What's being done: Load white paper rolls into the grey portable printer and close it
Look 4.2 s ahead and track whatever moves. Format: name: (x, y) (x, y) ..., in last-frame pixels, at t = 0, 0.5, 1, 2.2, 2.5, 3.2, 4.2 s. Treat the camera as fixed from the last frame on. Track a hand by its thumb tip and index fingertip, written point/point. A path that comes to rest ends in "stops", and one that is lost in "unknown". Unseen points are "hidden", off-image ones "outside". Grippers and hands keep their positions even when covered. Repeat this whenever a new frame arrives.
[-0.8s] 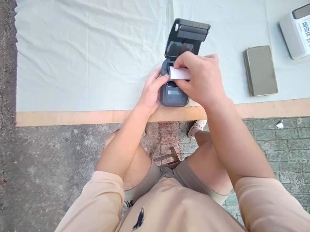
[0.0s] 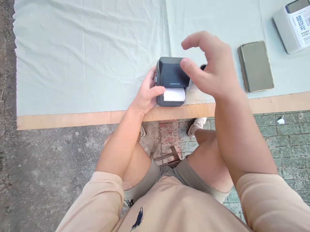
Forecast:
white paper roll with narrow core: (174, 94) (172, 95) (172, 95) (268, 32) (237, 66) (235, 70) (235, 70)
white paper roll with wide black core: (198, 76) (198, 76) (198, 76) (198, 76) (198, 76) (203, 74) (169, 73)
left hand: (171, 84)/(168, 68) (166, 77)/(169, 69) (160, 78)/(167, 68) (161, 73)/(167, 72) (161, 71)/(168, 71) (162, 71)/(169, 70) (162, 75)/(167, 67)
right hand: (183, 63)/(180, 54) (169, 85)/(166, 64) (182, 91)/(175, 67) (247, 58)/(253, 38) (225, 73)/(230, 62) (201, 74)/(205, 64) (172, 76)/(161, 67)

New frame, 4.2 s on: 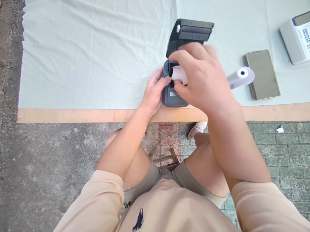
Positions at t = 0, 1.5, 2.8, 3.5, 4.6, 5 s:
grey portable printer: (174, 82) (181, 83) (183, 79) (179, 77) (181, 77) (182, 76)
white paper roll with narrow core: (240, 77) (240, 77) (240, 77) (240, 77) (240, 77) (255, 54)
white paper roll with wide black core: (180, 75) (182, 96) (185, 87) (208, 75) (215, 85) (215, 85)
left hand: (170, 76)/(176, 70) (177, 80)/(177, 69) (180, 80)/(181, 67) (173, 72)/(178, 66) stops

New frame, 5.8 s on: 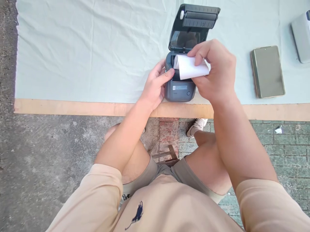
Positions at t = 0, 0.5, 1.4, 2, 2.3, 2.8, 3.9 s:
left hand: (172, 69)/(175, 59) (173, 69)/(176, 58) (180, 72)/(178, 57) (180, 72)/(179, 57) (177, 72)/(178, 58) (180, 72)/(177, 56) (176, 72)/(177, 58)
right hand: (195, 70)/(197, 69) (193, 71)/(187, 67) (194, 77)/(183, 68) (198, 72)/(187, 62) (197, 70)/(185, 62) (197, 71)/(186, 60) (193, 72)/(182, 65)

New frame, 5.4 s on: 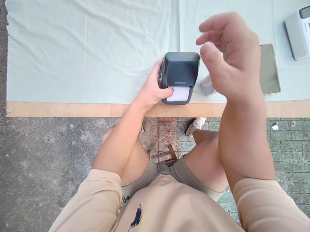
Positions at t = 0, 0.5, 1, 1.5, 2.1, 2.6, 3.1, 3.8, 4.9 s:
white paper roll with narrow core: (178, 93) (177, 94) (178, 95) (178, 95) (178, 95) (178, 95) (175, 82) (253, 79) hidden
white paper roll with wide black core: (207, 84) (207, 84) (207, 84) (207, 84) (207, 84) (207, 84) (207, 84) (207, 84) (209, 77)
left hand: (173, 91)/(175, 62) (178, 79)/(174, 63) (161, 70)/(173, 61) (162, 70)/(174, 66) (164, 80)/(173, 63) (160, 78)/(164, 59) (165, 78)/(168, 60) (166, 74)/(167, 61) (167, 74)/(169, 60)
right hand: (203, 50)/(194, 35) (181, 82)/(177, 59) (186, 87)/(180, 61) (184, 89)/(183, 60) (185, 95)/(181, 61) (202, 61)/(203, 55) (182, 77)/(175, 77) (250, 96)/(260, 78) (208, 86)/(214, 73)

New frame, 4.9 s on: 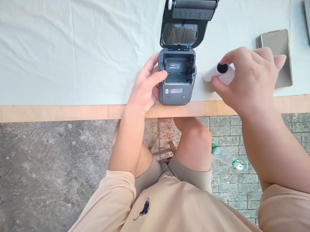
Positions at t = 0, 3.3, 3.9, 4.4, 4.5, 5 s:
white paper roll with wide black core: (218, 73) (174, 70) (179, 81) (177, 90) stops
left hand: (168, 70)/(169, 54) (167, 65)/(169, 52) (174, 88)/(169, 54) (171, 71)/(170, 54) (166, 68)/(170, 55) (163, 69)/(163, 52)
right hand: (213, 81)/(221, 67) (181, 73)/(187, 81) (244, 21)/outside (179, 76)/(181, 49) (179, 75)/(181, 51) (183, 83)/(181, 55)

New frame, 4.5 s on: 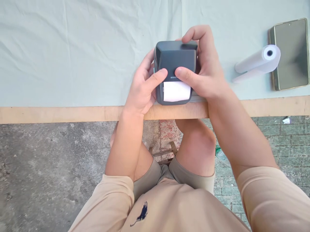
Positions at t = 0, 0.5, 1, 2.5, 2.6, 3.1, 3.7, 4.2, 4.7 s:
grey portable printer: (175, 72) (176, 73) (175, 63) (176, 69) (175, 70) (175, 70) (173, 69) (176, 68) (178, 70)
white paper roll with narrow core: (259, 61) (259, 61) (259, 61) (259, 61) (260, 63) hidden (169, 67) (168, 77) (176, 88)
white paper roll with wide black core: (176, 91) (176, 91) (177, 72) (219, 73) stops
left hand: (164, 67)/(169, 52) (161, 68)/(162, 49) (162, 65)/(166, 47) (164, 62)/(169, 47) (164, 62)/(169, 47) (165, 64)/(167, 48) (163, 63)/(168, 48) (172, 85)/(167, 46) (172, 93)/(166, 43)
right hand: (179, 74)/(181, 47) (184, 83)/(181, 51) (186, 53)/(183, 54) unknown

